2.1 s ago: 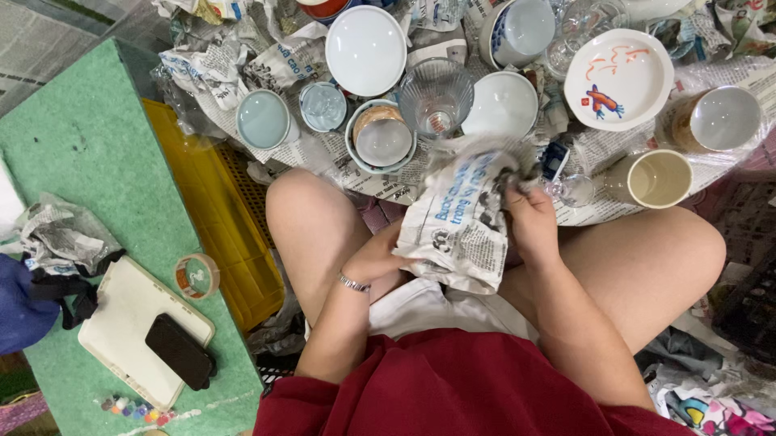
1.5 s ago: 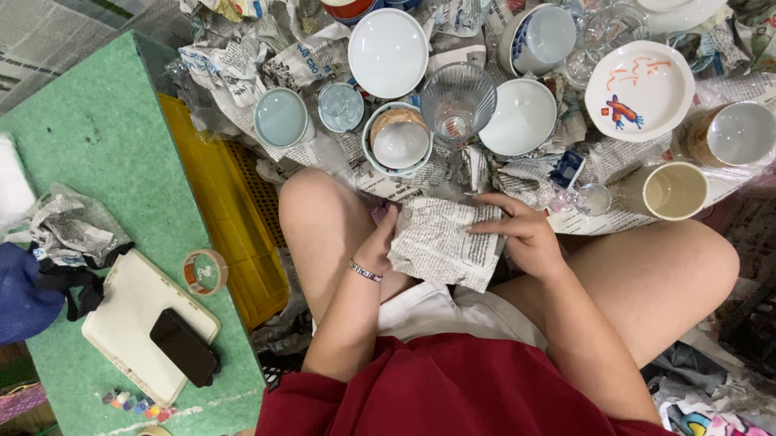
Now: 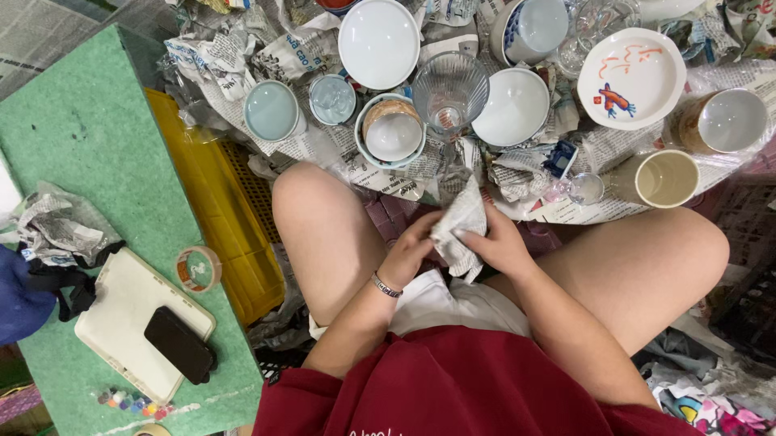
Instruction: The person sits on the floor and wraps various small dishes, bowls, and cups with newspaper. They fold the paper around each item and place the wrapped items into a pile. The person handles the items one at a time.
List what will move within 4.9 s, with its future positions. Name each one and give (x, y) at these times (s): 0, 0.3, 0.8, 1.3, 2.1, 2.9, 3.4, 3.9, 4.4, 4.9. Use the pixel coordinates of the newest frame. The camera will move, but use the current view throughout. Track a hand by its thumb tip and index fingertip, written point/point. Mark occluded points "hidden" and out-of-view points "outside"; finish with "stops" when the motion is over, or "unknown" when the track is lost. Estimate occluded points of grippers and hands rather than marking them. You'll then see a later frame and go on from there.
black-and-white newspaper piece with blue headline: (461, 230) (453, 236) (452, 243) (450, 242) (457, 243) (456, 229) (448, 228) (459, 239) (588, 117) outside
left hand: (431, 240)/(445, 216) (441, 228)/(439, 222) (442, 233)/(443, 213) (450, 238)/(448, 209) (450, 243)/(444, 228) (442, 228)/(452, 230) (450, 234)/(455, 220) (457, 249)/(459, 236) (468, 260)/(472, 248) (440, 221)/(453, 215)
right hand: (460, 235)/(462, 208) (448, 242)/(454, 220) (447, 256)/(441, 221) (449, 257)/(451, 231) (468, 243)/(466, 232) (459, 226)/(455, 205) (476, 228)/(442, 202) (472, 244)/(470, 221) (624, 134)/(632, 114) outside

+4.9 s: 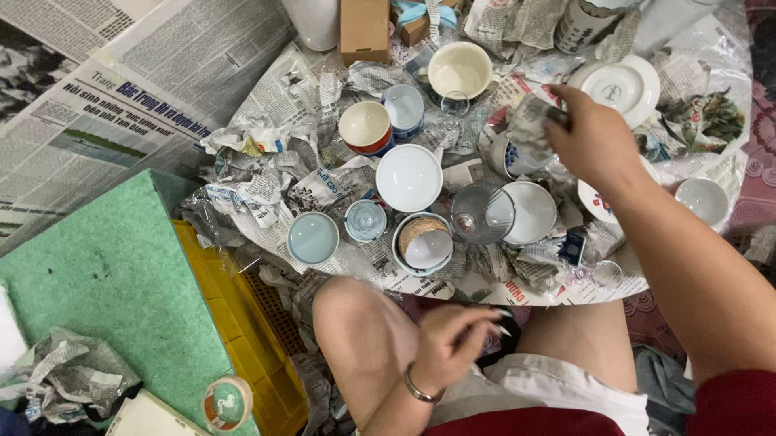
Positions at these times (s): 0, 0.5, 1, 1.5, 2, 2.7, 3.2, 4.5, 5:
black-and-white newspaper piece with blue headline: (531, 124) (488, 123) (487, 125) (487, 125) hidden hidden hidden hidden hidden
green colour-printed newspaper piece: (706, 120) (706, 120) (706, 120) (706, 120) (706, 120) (706, 120) (696, 110) (478, 309) (473, 315)
crumpled greyish newspaper sheet: (536, 24) (536, 24) (536, 24) (545, 17) outside (514, 84) (514, 84) hidden hidden
left hand: (488, 319)/(499, 312) (382, 262)/(389, 252) (389, 252)/(396, 243) (395, 247)/(401, 236) (394, 244)/(403, 235) (497, 328)/(501, 322) (517, 321)/(516, 313) (443, 305)/(457, 285) (460, 296)/(471, 286)
right hand: (548, 124)/(554, 95) (491, 136)/(502, 130) (524, 71)/(541, 70) (544, 65)/(549, 38) (566, 83)/(604, 23) (698, 160)/(708, 143) (691, 143)/(705, 134) (500, 323)/(512, 289) (504, 297)/(512, 304)

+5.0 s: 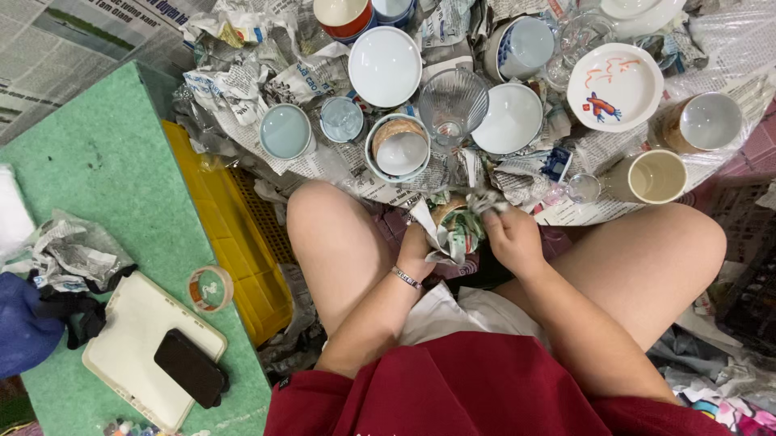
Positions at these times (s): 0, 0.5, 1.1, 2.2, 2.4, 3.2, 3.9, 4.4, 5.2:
green colour-printed newspaper piece: (453, 230) (457, 232) (450, 253) (435, 249) (445, 251) (463, 276) (452, 257) (440, 259) (444, 269)
orange patterned cup with white inside: (451, 216) (459, 228) (463, 240) (440, 237) (440, 231) (444, 226) (464, 213) (458, 204) (457, 208)
pale blue bowl with nested orange cup: (398, 148) (398, 148) (398, 148) (398, 148) (398, 148) (398, 148) (424, 173) (419, 174) (413, 173)
left hand: (442, 210)/(454, 202) (441, 219)/(452, 215) (407, 325)/(391, 312) (433, 247)/(420, 238) (427, 241)/(420, 225) (423, 229)/(414, 211) (424, 208)/(421, 184) (404, 202)/(377, 175) (395, 182)/(375, 156)
right hand: (488, 216)/(496, 224) (476, 237)/(489, 223) (474, 233)/(470, 216) (462, 238)/(447, 215) (457, 237)/(451, 209) (467, 248)/(460, 209) (471, 218)/(465, 204) (465, 210)/(457, 204) (463, 213)/(455, 207)

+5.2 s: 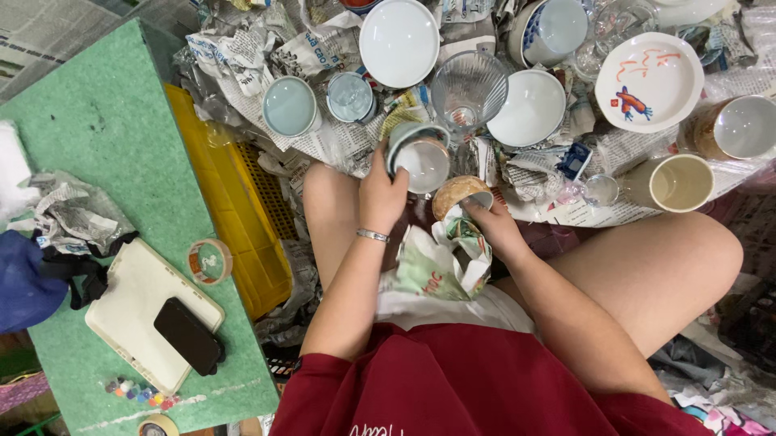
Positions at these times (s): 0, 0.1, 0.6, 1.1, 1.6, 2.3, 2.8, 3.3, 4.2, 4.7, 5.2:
green colour-printed newspaper piece: (444, 259) (449, 267) (447, 263) (449, 267) (446, 271) (445, 271) (452, 281) (485, 296) (447, 243) (452, 250) (465, 242)
orange patterned cup with white inside: (463, 197) (460, 196) (456, 195) (453, 196) (451, 198) (447, 198) (449, 210) (522, 226) outside (754, 129) (754, 129)
pale blue bowl with nested orange cup: (420, 157) (410, 150) (398, 124) (405, 114) stops
left hand: (400, 166)/(381, 136) (393, 165)/(383, 142) (381, 144)/(384, 127) (393, 121)/(390, 124) (373, 106)/(378, 126) (380, 102)/(387, 135) (453, 242)/(410, 185) (489, 279)/(495, 274) (447, 223)/(445, 207) (451, 222)/(443, 208) (456, 221)/(447, 196)
right hand: (469, 203)/(462, 196) (469, 202)/(460, 196) (464, 203)/(458, 195) (461, 203)/(457, 193) (459, 206)/(456, 193) (457, 205)/(454, 193) (461, 219)/(458, 195) (542, 242)/(543, 195) outside outside (472, 241)/(488, 210)

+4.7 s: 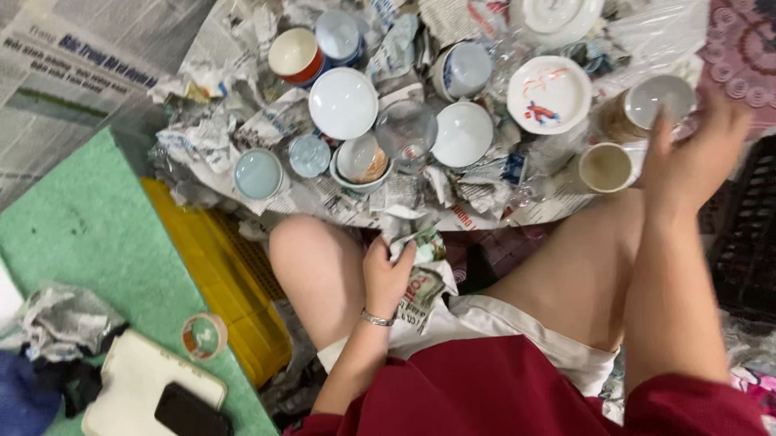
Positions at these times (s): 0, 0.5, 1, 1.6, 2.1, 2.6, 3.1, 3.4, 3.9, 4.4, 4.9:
green colour-printed newspaper piece: (420, 269) (431, 259) (426, 250) (440, 271) (462, 242) (448, 252) (415, 250) (422, 250) (443, 236) (448, 224) (451, 205)
left hand: (413, 243)/(403, 233) (418, 242)/(406, 222) (397, 234)/(387, 213) (425, 245)/(418, 219) (438, 275)/(426, 227) (383, 236)/(387, 226) (395, 239)/(389, 222) (394, 248)/(371, 211) (422, 257)/(407, 221) (413, 255)/(392, 207) (421, 267)/(410, 248)
right hand: (665, 124)/(697, 102) (438, 258)/(446, 227) (478, 211)/(464, 205) (452, 248)/(437, 242) (498, 212)/(460, 212) (496, 228)/(468, 213) (442, 245)/(437, 207) (440, 248)/(432, 223) (461, 226)/(462, 212) (484, 206)/(480, 199) (496, 205)/(497, 201)

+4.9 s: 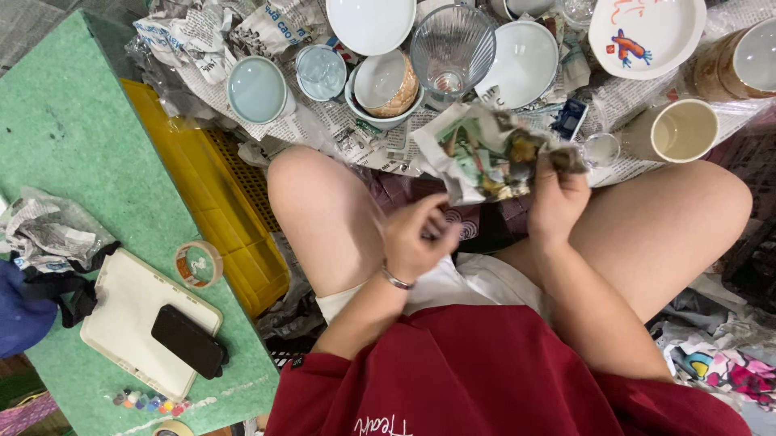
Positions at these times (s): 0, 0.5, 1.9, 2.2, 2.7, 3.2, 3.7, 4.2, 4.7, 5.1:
green colour-printed newspaper piece: (491, 153) (480, 156) (439, 174) (428, 168) (450, 194) (447, 189) (465, 191) (477, 184) (483, 177) (469, 184)
left hand: (449, 221)/(439, 199) (457, 207)/(455, 202) (427, 195)/(423, 167) (424, 185)/(419, 164) (438, 205)/(427, 157) (429, 202)/(415, 144) (457, 210)/(446, 154) (467, 209)/(448, 180) (438, 198)/(440, 185) (452, 204)/(449, 176)
right hand: (546, 158)/(547, 154) (529, 168)/(526, 156) (490, 200)/(463, 184) (470, 220)/(451, 189) (495, 209)/(464, 192) (478, 223)/(464, 202) (483, 186)/(491, 156) (492, 177)/(493, 152) (498, 171)/(500, 146) (482, 187)/(485, 158)

